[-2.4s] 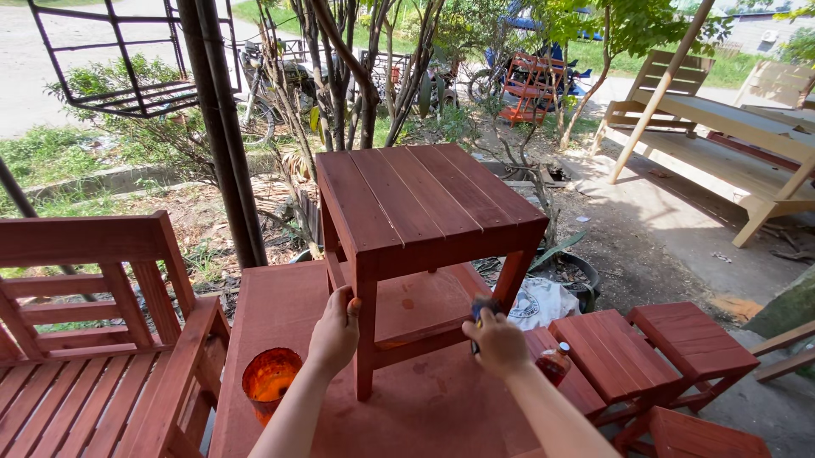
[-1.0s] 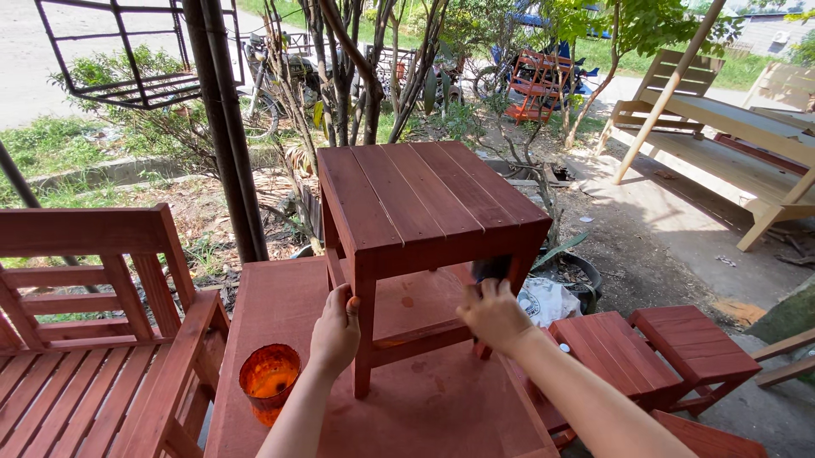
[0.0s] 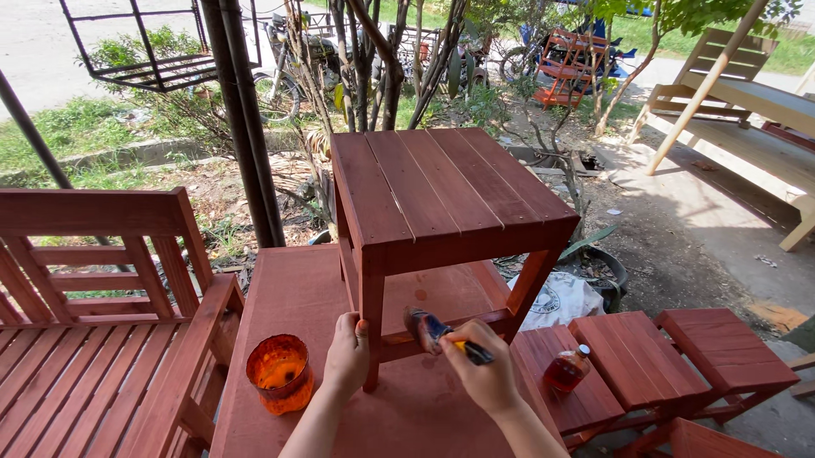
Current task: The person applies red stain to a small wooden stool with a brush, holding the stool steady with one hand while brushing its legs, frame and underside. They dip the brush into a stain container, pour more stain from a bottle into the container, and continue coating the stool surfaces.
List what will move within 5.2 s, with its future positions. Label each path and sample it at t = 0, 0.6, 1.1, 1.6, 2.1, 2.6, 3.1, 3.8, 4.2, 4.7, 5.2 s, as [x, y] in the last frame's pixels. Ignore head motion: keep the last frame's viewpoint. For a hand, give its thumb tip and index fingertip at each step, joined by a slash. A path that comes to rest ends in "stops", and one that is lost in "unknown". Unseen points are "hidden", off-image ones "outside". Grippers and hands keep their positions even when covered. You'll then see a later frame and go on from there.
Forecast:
small red wooden stool: [446, 239] [421, 202] stops
paintbrush with yellow and blue handle: [442, 336] [413, 283] [476, 259] [420, 271] [531, 260] [386, 282] [523, 255] [361, 275] [494, 242] [380, 266] [386, 262]
left hand: [362, 321]/[361, 321] [341, 209]/[344, 227] [336, 202]/[339, 214] [338, 204]/[342, 217] [340, 201]/[341, 216] [338, 196]/[340, 209] [337, 194]/[339, 208] [337, 202]/[339, 212] stops
right hand: [446, 346]/[453, 347] [418, 289]/[430, 290] [465, 273]/[470, 274] [425, 276]/[431, 276] [534, 260]/[540, 264] [382, 292]/[391, 299] [524, 257]/[531, 259] [359, 291]/[367, 296] [500, 242]/[505, 247] [377, 283]/[386, 289] [388, 275]/[394, 281]

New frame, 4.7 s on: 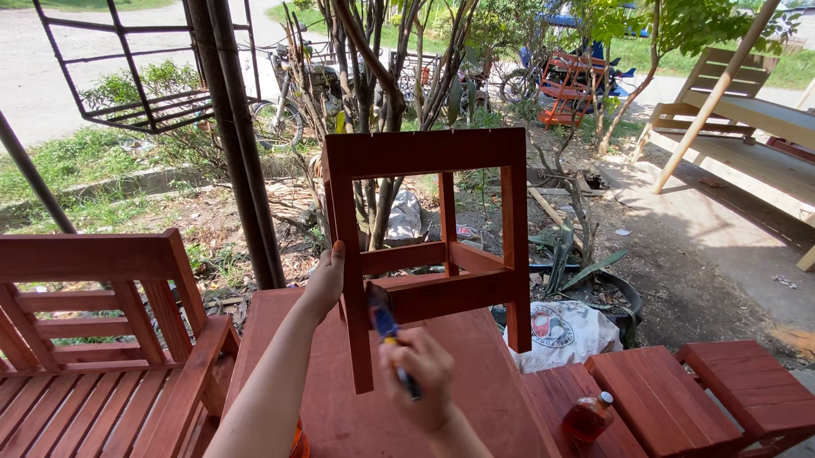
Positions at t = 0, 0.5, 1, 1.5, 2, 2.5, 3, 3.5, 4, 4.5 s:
paintbrush with yellow and blue handle: [387, 332] [395, 325] [422, 333] [399, 336] [549, 316] [409, 336] [571, 308] [322, 394] [392, 366] [575, 180]
right hand: [385, 353]/[395, 361] [397, 342]/[404, 349] [443, 341]/[444, 349] [410, 350]/[413, 360] [551, 317]/[558, 326] [415, 343]/[422, 350] [570, 312]/[575, 318] [321, 421]/[333, 424] [391, 378]/[401, 385] [596, 182]/[604, 193]

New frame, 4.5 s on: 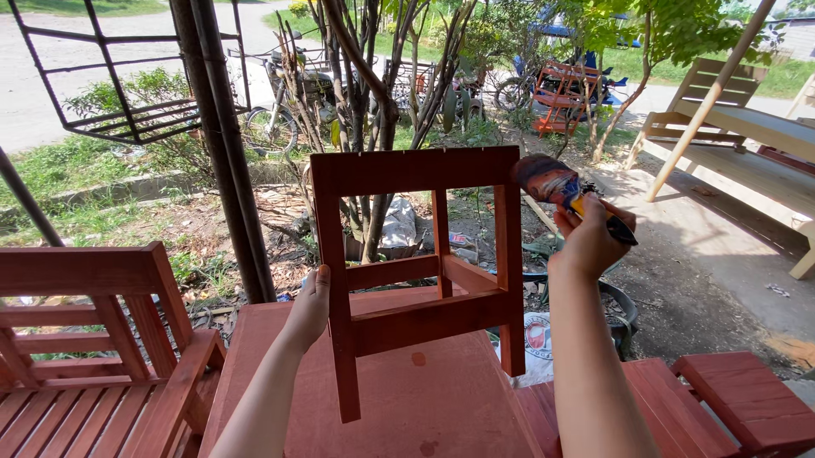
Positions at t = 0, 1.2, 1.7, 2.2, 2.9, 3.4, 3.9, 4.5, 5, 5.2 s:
small red wooden stool: [418, 258] [411, 269] [416, 304] [447, 326] [440, 332] stops
paintbrush with yellow and blue handle: [569, 195] [475, 346] [470, 398] outside outside [384, 455] [393, 453] outside outside outside
left hand: [323, 267]/[335, 279] [334, 256]/[343, 246] [347, 339]/[355, 319] [350, 379]/[348, 359] [261, 437]/[259, 415] [228, 450]/[234, 431] [234, 451]/[241, 431] [242, 442]/[246, 425] [236, 447]/[242, 431] [239, 449]/[244, 432]
right hand: [591, 197]/[600, 208] [500, 348]/[507, 352] [513, 399]/[508, 393] [493, 453]/[481, 450] outside outside outside outside outside outside

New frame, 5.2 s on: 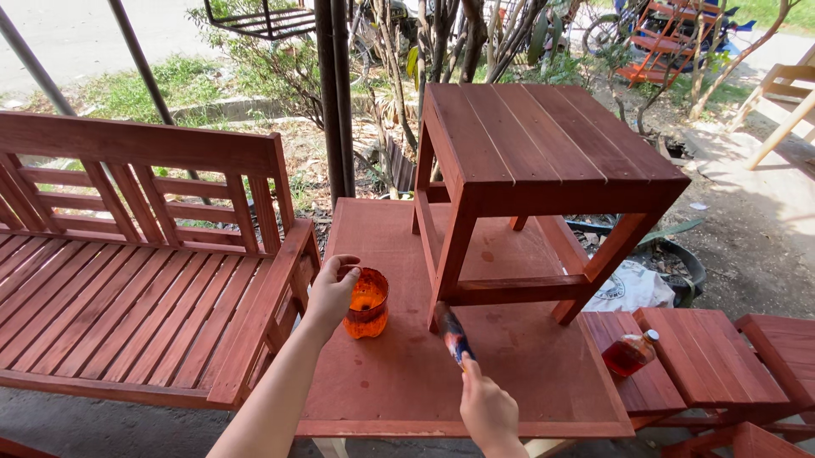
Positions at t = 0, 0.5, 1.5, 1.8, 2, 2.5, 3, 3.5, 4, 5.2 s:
paintbrush with yellow and blue handle: [457, 342] [475, 277] [477, 304] [477, 330] [506, 292] [486, 358] [458, 328] [494, 256] [497, 230] [468, 311]
left hand: [357, 269]/[358, 262] [359, 262]/[360, 254] [370, 271]/[371, 264] [367, 273]/[368, 266] [367, 267]/[368, 261] [368, 275]/[367, 269] [363, 272]/[364, 267] [366, 243]/[369, 236] [363, 248]/[366, 241] [358, 256]/[361, 250]
right hand: [465, 377]/[467, 353] [472, 321]/[479, 300] [480, 341]/[484, 330] [489, 361]/[492, 351] [511, 335]/[518, 324] [490, 381]/[497, 381] [464, 337]/[460, 355] [508, 273]/[492, 288] [512, 255]/[488, 278] [482, 328]/[468, 346]

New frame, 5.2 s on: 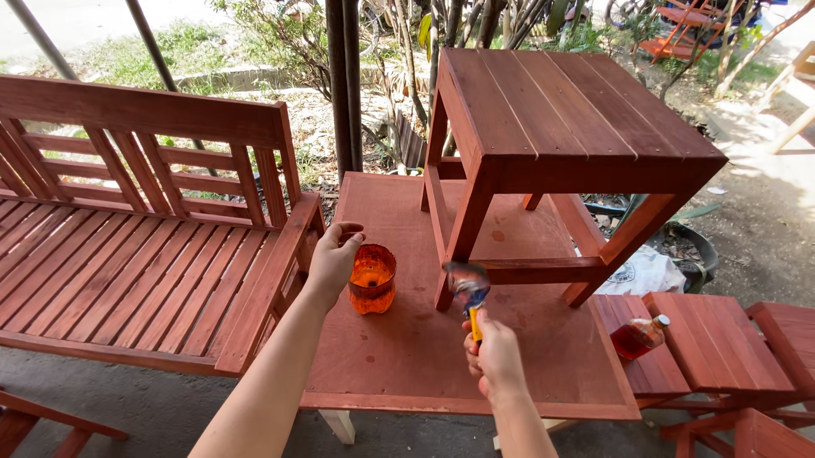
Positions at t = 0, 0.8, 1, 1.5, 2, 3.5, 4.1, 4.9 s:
paintbrush with yellow and blue handle: [471, 294] [469, 289] [501, 243] [482, 261] [459, 343] [472, 287] [474, 275] [489, 292]
right hand: [485, 313]/[469, 329] [482, 302]/[467, 320] [517, 263]/[494, 283] [495, 289]/[478, 306] [470, 354]/[460, 373] [488, 312]/[471, 330] [489, 300]/[475, 320] [503, 317]/[516, 328]

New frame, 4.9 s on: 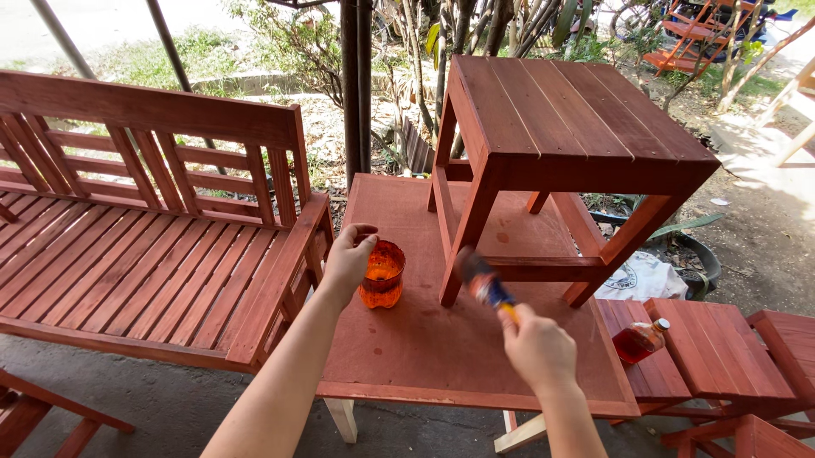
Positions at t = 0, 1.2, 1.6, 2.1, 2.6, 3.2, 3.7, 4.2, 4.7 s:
paintbrush with yellow and blue handle: [492, 290] [509, 223] [543, 223] [505, 285] [612, 304] [451, 301] [591, 306] [508, 295] [481, 294]
left hand: [372, 237]/[376, 232] [377, 203]/[380, 197] [376, 205]/[379, 199] [385, 234]/[387, 229] [397, 242]/[399, 237] [402, 245]/[404, 240] [420, 247]/[421, 244] [409, 244]/[411, 239] [406, 239]/[406, 233]
right hand: [505, 314]/[517, 325] [524, 246]/[539, 247] [554, 251]/[563, 254] [521, 307]/[529, 307] [613, 323]/[619, 330] [454, 325]/[463, 329] [599, 324]/[606, 332] [504, 320]/[511, 328] [494, 315]/[500, 318]

